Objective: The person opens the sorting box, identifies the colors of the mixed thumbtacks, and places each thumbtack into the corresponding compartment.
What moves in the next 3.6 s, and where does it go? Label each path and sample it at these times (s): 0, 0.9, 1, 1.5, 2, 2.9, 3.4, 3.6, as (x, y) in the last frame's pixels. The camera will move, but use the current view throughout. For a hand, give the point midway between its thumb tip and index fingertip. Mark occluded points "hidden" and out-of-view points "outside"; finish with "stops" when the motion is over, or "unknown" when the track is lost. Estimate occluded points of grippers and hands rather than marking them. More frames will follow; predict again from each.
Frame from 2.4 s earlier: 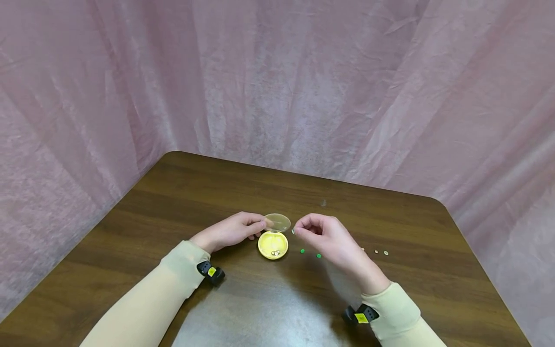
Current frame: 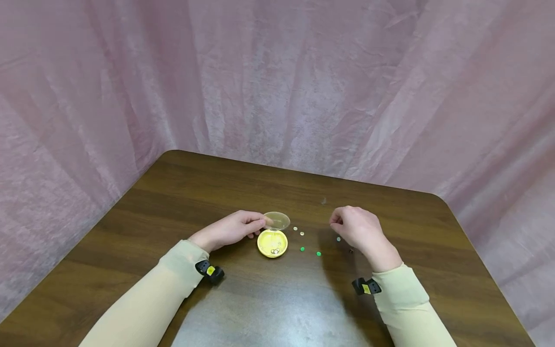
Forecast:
pale mint thumbtack: (338, 239) (334, 240) (333, 240) (331, 240) (332, 238) (302, 226) (291, 230) (285, 231)

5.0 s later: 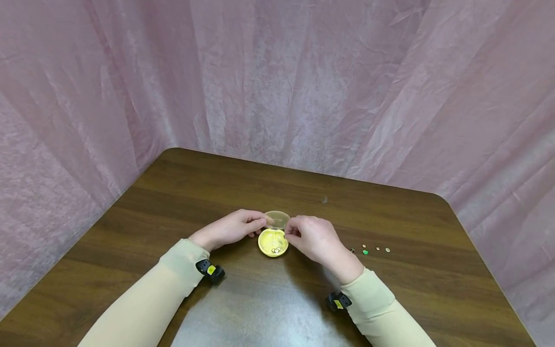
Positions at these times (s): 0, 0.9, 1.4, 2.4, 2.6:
pale mint thumbtack: hidden (303, 233) (303, 233) (301, 224) (296, 219)

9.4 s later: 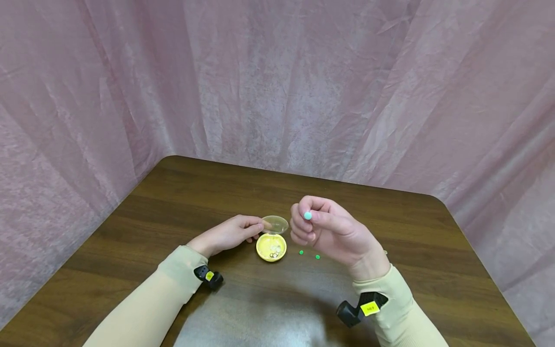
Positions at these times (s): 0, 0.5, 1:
pale mint thumbtack: (308, 215) (304, 213) (280, 228)
right hand: (304, 220) (299, 219) (280, 228)

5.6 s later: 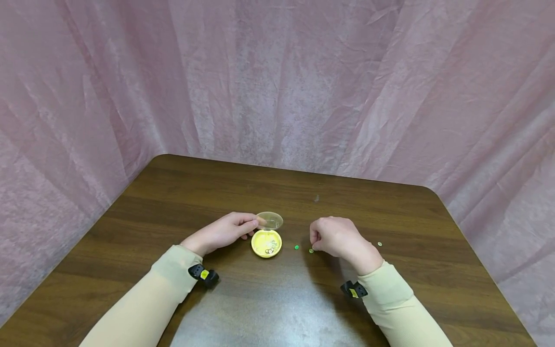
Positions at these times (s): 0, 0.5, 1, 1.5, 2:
bright green thumbtack: (311, 251) (310, 252) (305, 241) (293, 221) (313, 208)
right hand: (315, 249) (314, 250) (310, 240) (293, 225) (309, 214)

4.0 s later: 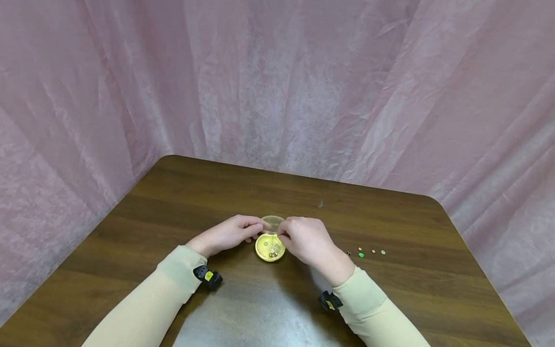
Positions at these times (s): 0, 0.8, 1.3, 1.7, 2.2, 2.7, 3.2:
right hand: (281, 238) (304, 252) (304, 248) (306, 249) (303, 250) (304, 245) unknown

